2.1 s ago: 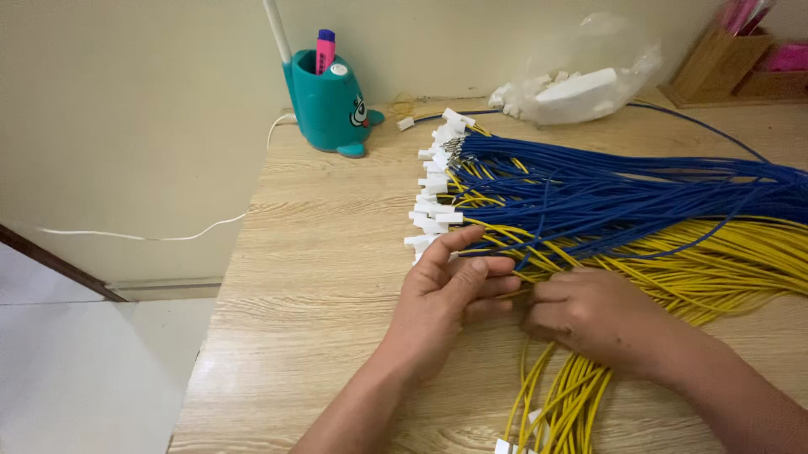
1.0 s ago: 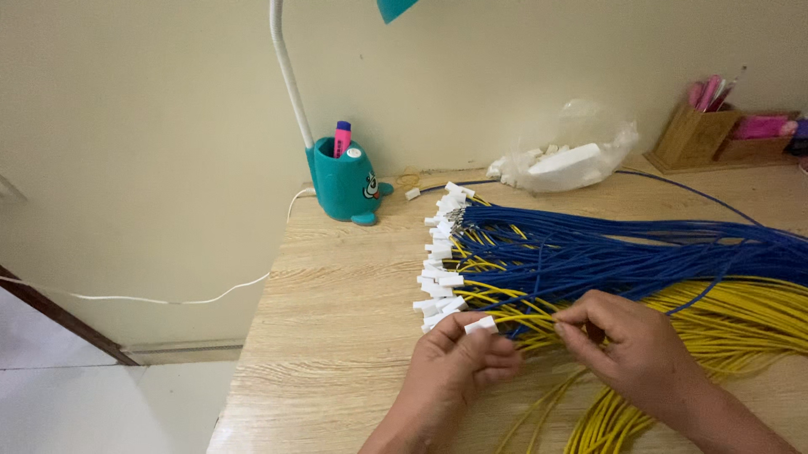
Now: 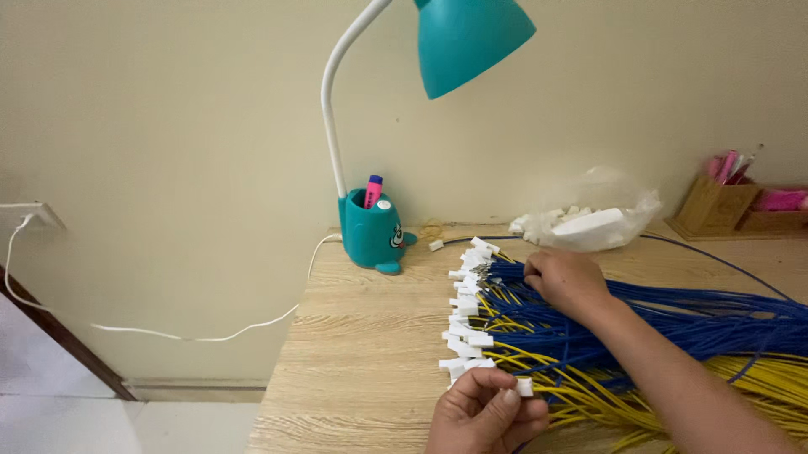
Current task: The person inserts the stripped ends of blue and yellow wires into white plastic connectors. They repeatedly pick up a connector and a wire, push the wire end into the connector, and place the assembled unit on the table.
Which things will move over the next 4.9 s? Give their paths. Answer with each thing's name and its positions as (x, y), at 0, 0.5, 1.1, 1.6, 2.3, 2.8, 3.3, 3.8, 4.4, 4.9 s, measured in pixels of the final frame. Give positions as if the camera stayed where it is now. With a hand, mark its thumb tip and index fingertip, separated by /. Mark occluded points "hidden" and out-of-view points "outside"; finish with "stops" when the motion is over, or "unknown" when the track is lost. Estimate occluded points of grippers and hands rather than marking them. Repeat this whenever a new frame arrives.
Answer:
white connector with yellow wire: (524, 387) (522, 388) (529, 400) (534, 407) (533, 402) (545, 418) (510, 375) hidden hidden hidden
blue wire: (525, 275) (588, 343) (603, 394) (607, 396) (601, 398) (578, 418) (549, 383) hidden hidden hidden
left hand: (515, 394)/(510, 385) (513, 393)/(512, 382) (523, 409)/(528, 387) (526, 414)/(532, 390) (530, 411)/(533, 391) (548, 423)/(551, 411) (505, 382)/(506, 360) (506, 385)/(505, 348) (492, 374)/(499, 348) (487, 367)/(492, 348)
right hand: (527, 281)/(532, 279) (605, 350)/(590, 345) (617, 400)/(607, 390) (621, 401)/(610, 391) (616, 402)/(610, 392) (587, 421)/(582, 415) (565, 393)/(555, 376) (542, 343)/(531, 321) outside (515, 421)/(523, 423)

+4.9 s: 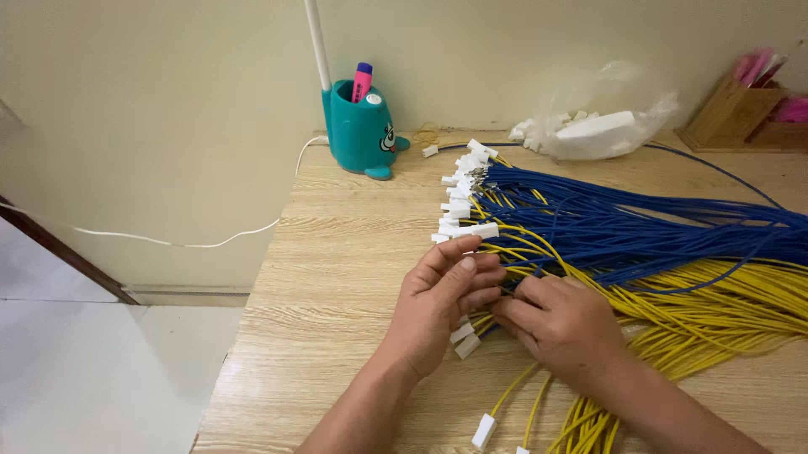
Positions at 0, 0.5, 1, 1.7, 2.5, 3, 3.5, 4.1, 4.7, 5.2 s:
white connector with yellow wire: (484, 431) (484, 431) (478, 421) (480, 277) (484, 267) (482, 268) (481, 270) (484, 267) (493, 271) (495, 273)
blue wire: hidden hidden hidden hidden hidden (521, 180) (521, 178) (562, 269) (560, 283) (558, 285)
left hand: (473, 261)/(479, 244) (462, 256)/(472, 241) (488, 274)/(508, 255) (494, 276)/(487, 265) (487, 274)/(491, 250) (488, 272)/(483, 262) (485, 274)/(482, 264) (487, 271)/(483, 250) (490, 273)/(487, 260) (495, 274)/(489, 262)
right hand: (497, 312)/(504, 314) (518, 294)/(514, 291) (512, 370)/(514, 366) (551, 305)/(558, 308) (540, 201)/(542, 192) (523, 182)/(527, 182) (521, 185)/(529, 184) (583, 274)/(562, 264) (572, 292)/(568, 284) (570, 291)/(566, 283)

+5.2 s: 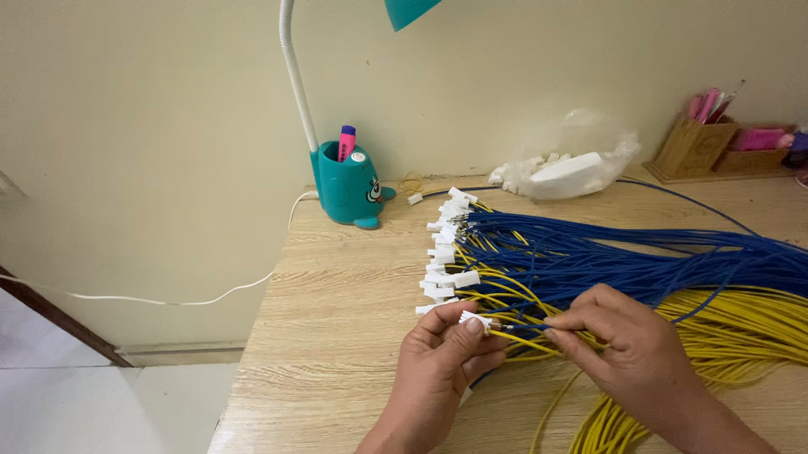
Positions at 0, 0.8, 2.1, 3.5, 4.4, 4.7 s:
white connector with yellow wire: hidden hidden (496, 324) (478, 321) stops
blue wire: hidden hidden hidden (510, 221) (564, 333) (574, 335)
left hand: (479, 321)/(473, 309) (489, 332)/(482, 316) (455, 304)/(473, 308) (486, 323)/(484, 303) (483, 326)/(480, 306) (483, 329)/(478, 306)
right hand: (552, 333)/(548, 325) (541, 348)/(537, 342) (555, 347)/(558, 346) (510, 226)/(516, 227) (579, 340)/(574, 337) (585, 344)/(587, 332)

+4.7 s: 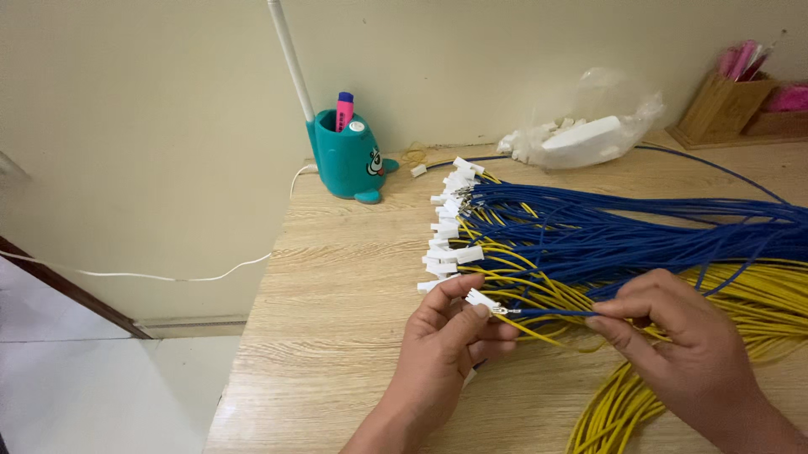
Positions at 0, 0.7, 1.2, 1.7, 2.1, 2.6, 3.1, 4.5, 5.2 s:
white connector with yellow wire: (482, 301) (480, 301) (497, 313) (506, 317) hidden hidden hidden hidden hidden
blue wire: (583, 314) (576, 318) (538, 326) (537, 325) hidden hidden hidden hidden hidden
white connector with yellow wire: hidden hidden hidden hidden hidden (484, 417) (491, 311) stops
blue wire: hidden hidden hidden hidden hidden hidden hidden (519, 190) (547, 223)
left hand: (486, 308)/(481, 283) (482, 302)/(477, 288) (496, 313)/(496, 297) (510, 322)/(506, 303) (447, 280)/(436, 253) (483, 305)/(484, 286) (492, 308)/(499, 302) (492, 308)/(491, 296) (490, 305)/(486, 292)
right hand: (595, 323)/(598, 311) (588, 325)/(592, 317) (550, 331)/(552, 324) (552, 325)/(552, 324) (520, 422)/(518, 414) (554, 382)/(561, 393) (572, 336)/(578, 342) (519, 196)/(517, 189) (558, 228)/(546, 226)

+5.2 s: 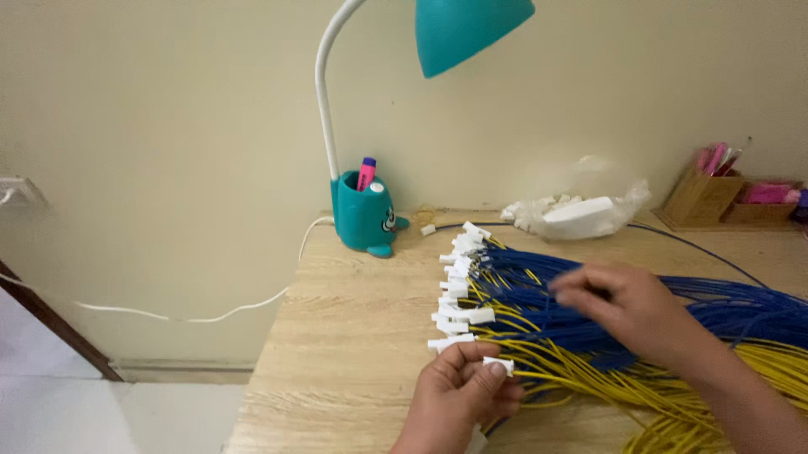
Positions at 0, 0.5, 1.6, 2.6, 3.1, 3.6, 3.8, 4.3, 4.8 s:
blue wire: (553, 291) (574, 369) (588, 369) (553, 381) (555, 381) (554, 376) (540, 381) (534, 376) hidden
left hand: (500, 367)/(496, 354) (492, 364)/(496, 350) (491, 360)/(493, 351) (494, 366)/(496, 356) (495, 365)/(499, 357) (498, 367)/(498, 356) (505, 376)/(506, 367) (511, 377)/(509, 369) (482, 355)/(471, 321)
right hand: (563, 297)/(551, 294) (589, 376)/(587, 373) (605, 377)/(604, 375) (562, 389)/(562, 385) (561, 387)/(565, 387) (563, 379)/(565, 383) (550, 389)/(552, 390) (543, 387)/(541, 382) outside

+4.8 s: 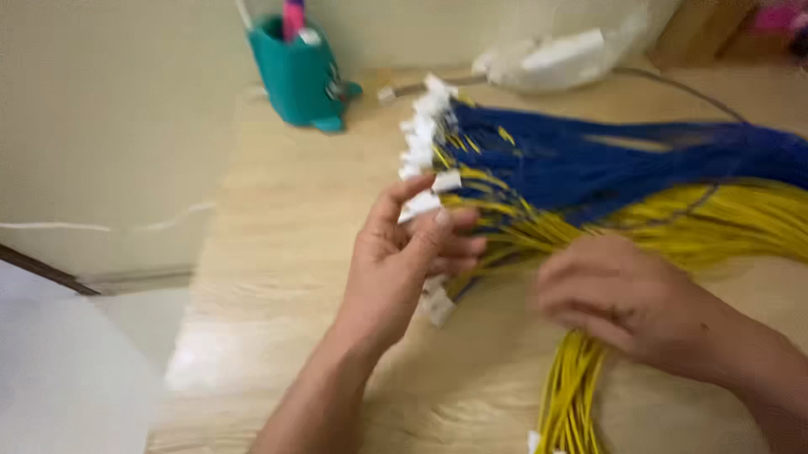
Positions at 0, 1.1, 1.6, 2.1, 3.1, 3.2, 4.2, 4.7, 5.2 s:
white connector with yellow wire: hidden (443, 317) (461, 201) (459, 230) (463, 233) stops
blue wire: hidden hidden hidden hidden (477, 116) (478, 114) (548, 245) (558, 241) (553, 240)
left hand: (446, 219)/(433, 183) (476, 239)/(476, 220) (446, 218)/(464, 222) (458, 230)/(460, 213) (467, 230)/(469, 214) (466, 231)/(468, 214) (467, 232)/(463, 220) stops
right hand: (552, 316)/(540, 309) (536, 269)/(528, 263) (588, 232)/(583, 232) (537, 122)/(528, 121) (479, 127)/(485, 110) (479, 125)/(488, 117) (566, 255)/(559, 244) (577, 248)/(575, 240) (573, 248)/(571, 241)

